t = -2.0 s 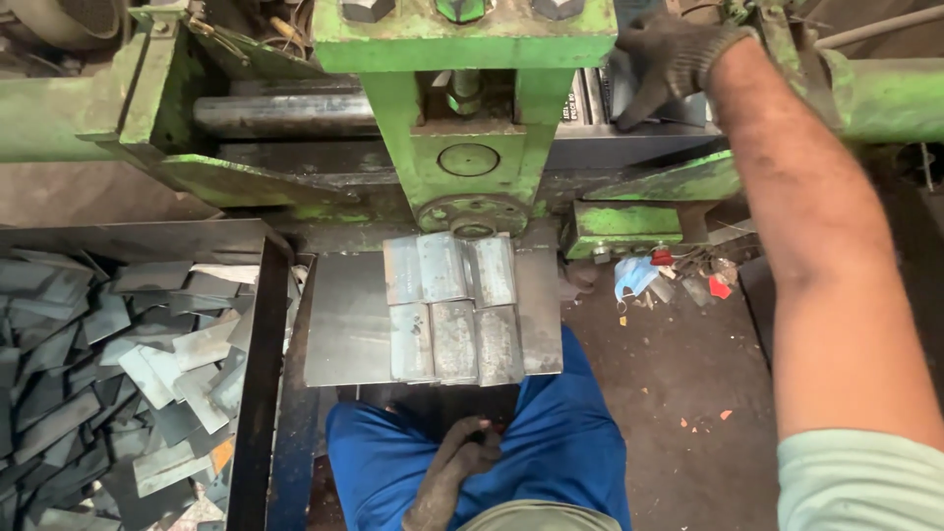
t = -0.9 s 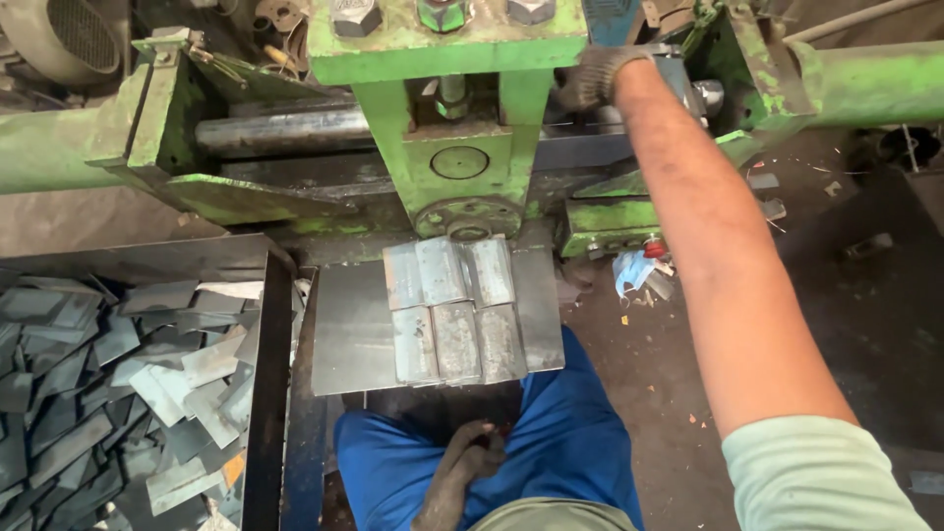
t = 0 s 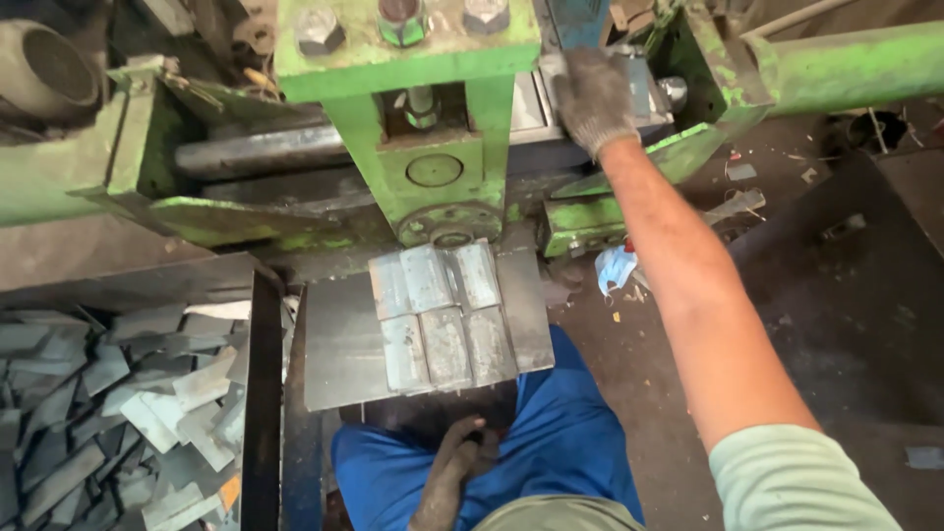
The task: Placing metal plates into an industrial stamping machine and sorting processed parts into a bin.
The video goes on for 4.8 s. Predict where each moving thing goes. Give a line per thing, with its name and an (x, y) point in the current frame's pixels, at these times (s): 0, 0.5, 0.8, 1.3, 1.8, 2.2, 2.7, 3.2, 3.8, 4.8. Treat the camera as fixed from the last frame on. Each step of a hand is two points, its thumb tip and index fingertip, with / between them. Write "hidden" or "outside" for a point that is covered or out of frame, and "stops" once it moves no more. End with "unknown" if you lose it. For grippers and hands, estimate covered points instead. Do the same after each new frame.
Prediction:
dark grey rectangular metal plate: (634, 83) (613, 84) (613, 85) (632, 63) stops
left hand: (470, 448)/(481, 424) (468, 452)/(479, 429) (462, 453)/(473, 428) (447, 439)/(460, 437) (458, 449)/(468, 444) (420, 453)/(424, 439) outside outside outside outside
right hand: (564, 81)/(571, 67) (616, 93)/(615, 77) (617, 98)/(620, 72) (586, 248)/(606, 230) (592, 232)/(582, 225) (585, 307)/(581, 281) (526, 323)/(534, 289) (523, 321)/(534, 284) (534, 320)/(550, 288) (523, 319)/(538, 282)

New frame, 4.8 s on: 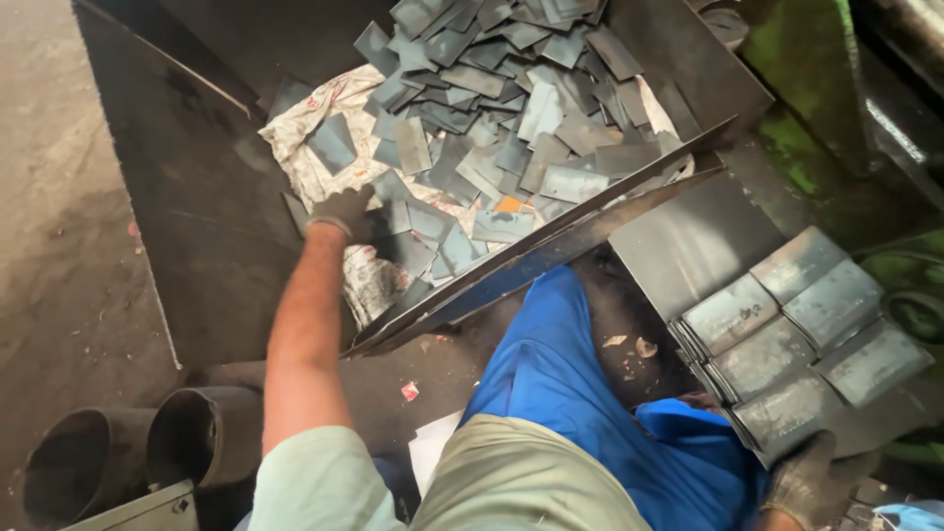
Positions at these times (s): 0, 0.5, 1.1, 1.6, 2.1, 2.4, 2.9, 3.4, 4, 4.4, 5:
small stack of metal plates: (375, 215) (385, 225) (416, 254) (434, 218) (443, 222) (447, 213) (541, 207) (726, 417) outside (906, 478) (912, 467)
left hand: (374, 234)/(367, 190) (390, 268)/(391, 207) (403, 267)/(432, 231) (427, 259)/(430, 211) (434, 226)/(438, 200) (431, 240)/(434, 198) (513, 186)/(570, 185) (698, 447)/(703, 456) (883, 350)/(889, 330) outside outside
right hand: (823, 435)/(881, 441) (825, 440)/(872, 435) (825, 438)/(875, 442) (818, 440)/(873, 454) (828, 445)/(872, 449) (828, 444)/(876, 455) (834, 439)/(902, 459) (681, 473)/(781, 406) (899, 465)/outside (881, 455)/(936, 463) (872, 449)/outside

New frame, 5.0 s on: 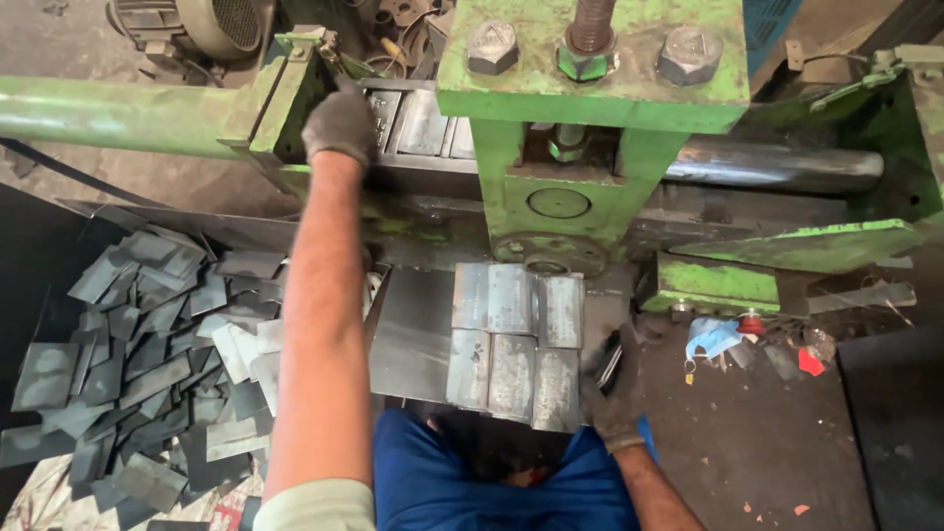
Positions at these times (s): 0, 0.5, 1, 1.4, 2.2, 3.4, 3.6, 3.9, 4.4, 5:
grey rectangular metal plate: (348, 89) (426, 272) (470, 303) (473, 306) (473, 306) (473, 306) (473, 306) (473, 306) hidden hidden
grey rectangular metal plate: (422, 122) (422, 122) (422, 122) (422, 122) (368, 161) (492, 292) stops
dark grey rectangular metal plate: (463, 136) (463, 136) (463, 136) (463, 136) (463, 136) (463, 136) (463, 136) (463, 136) (503, 223) (549, 321)
left hand: (358, 96)/(345, 99) (403, 272)/(398, 255) (457, 307)/(450, 299) (438, 204)/(418, 178) (358, 189)/(358, 185) (512, 326)/(483, 303) (497, 308)/(478, 291) (461, 167)/(437, 143) (448, 127)/(444, 126) (549, 360)/(554, 350)
right hand: (589, 372)/(626, 329) (582, 380)/(620, 335) stops

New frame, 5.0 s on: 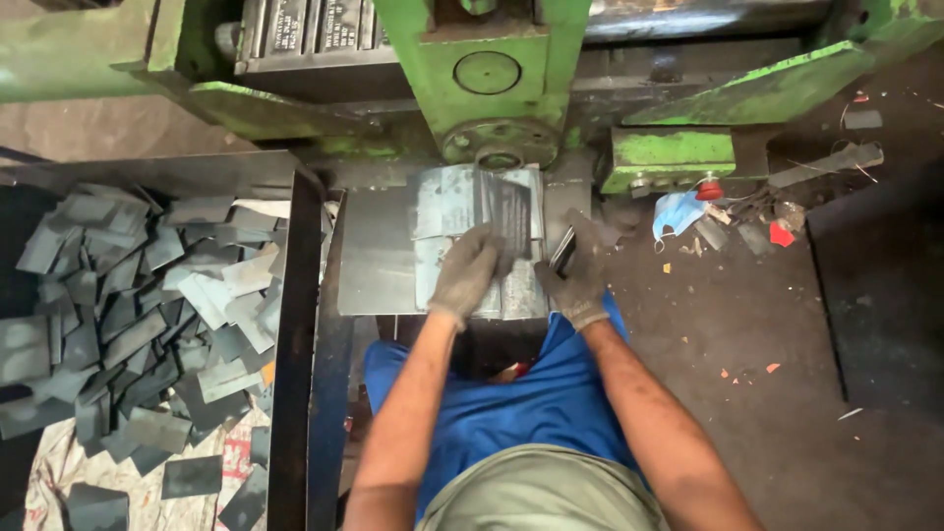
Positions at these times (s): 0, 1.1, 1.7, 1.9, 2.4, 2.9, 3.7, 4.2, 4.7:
small stack of metal plates: (562, 249) (563, 245) (476, 237) (316, 229) (161, 63) (182, 82) (170, 68) (259, 54) (326, 49)
left hand: (499, 242)/(506, 235) (366, 207)/(348, 184) (290, 240)/(282, 244) (285, 243)/(282, 250) (269, 266)/(271, 262) stops
right hand: (540, 268)/(570, 217) (545, 260)/(574, 213) (474, 253)/(497, 190) (361, 257)/(346, 166) (221, 94)/(202, 8) (245, 114)/(211, 46) (230, 97)/(197, 31) (305, 89)/(283, 24) (310, 26)/outside

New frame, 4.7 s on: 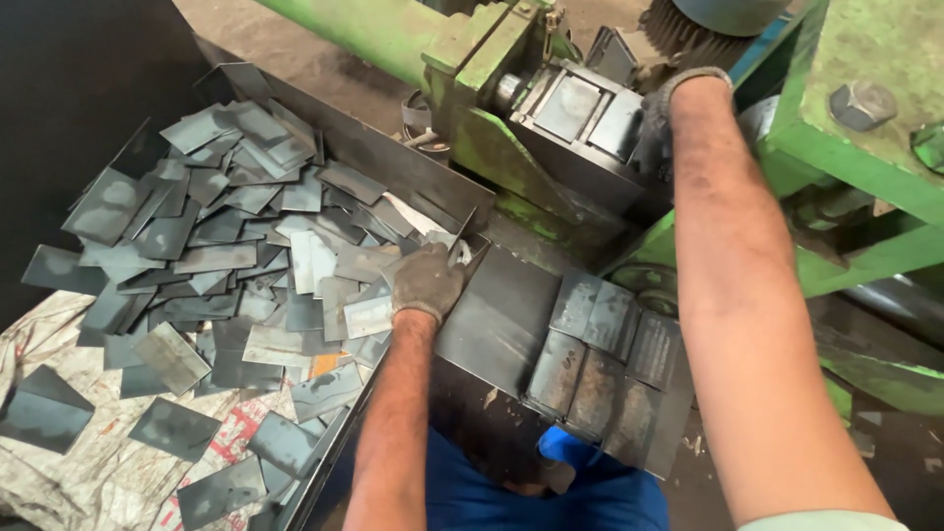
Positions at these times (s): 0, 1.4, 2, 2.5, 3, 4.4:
small stack of metal plates: (652, 148) (677, 150) (677, 150) (677, 150) (677, 150) hidden
grey rectangular metal plate: (566, 108) (567, 103) (561, 96) (580, 93) (580, 93) hidden
left hand: (458, 265)/(444, 260) (466, 260)/(448, 253) (465, 260)/(450, 255) (468, 260)/(452, 243) (451, 243)/(432, 224) (231, 484)/(210, 428)
right hand: (628, 114)/(644, 64) (556, 121)/(566, 90) (549, 119)/(565, 77) (688, 415)/(711, 385) (777, 421)/(800, 423) (638, 418)/(678, 403)

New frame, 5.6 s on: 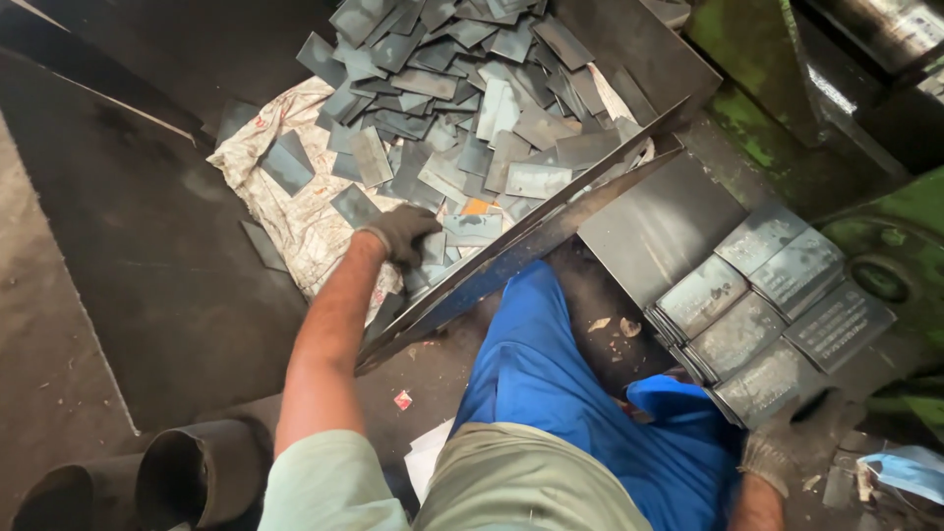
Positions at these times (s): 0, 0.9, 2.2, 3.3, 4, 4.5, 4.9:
small stack of metal plates: (431, 248) (414, 261) (379, 229) (692, 319) (708, 447) (538, 220) (522, 226)
left hand: (418, 260)/(434, 231) (401, 275)/(413, 255) (370, 247)/(361, 221) (633, 245)/(724, 255) (718, 428)/(740, 407) (548, 248)/(540, 191) (519, 251)/(514, 198)
right hand: (788, 387)/(833, 391) (784, 388)/(816, 405) (797, 388)/(832, 393) (680, 433)/(804, 370) (681, 481)/(754, 391) outside outside

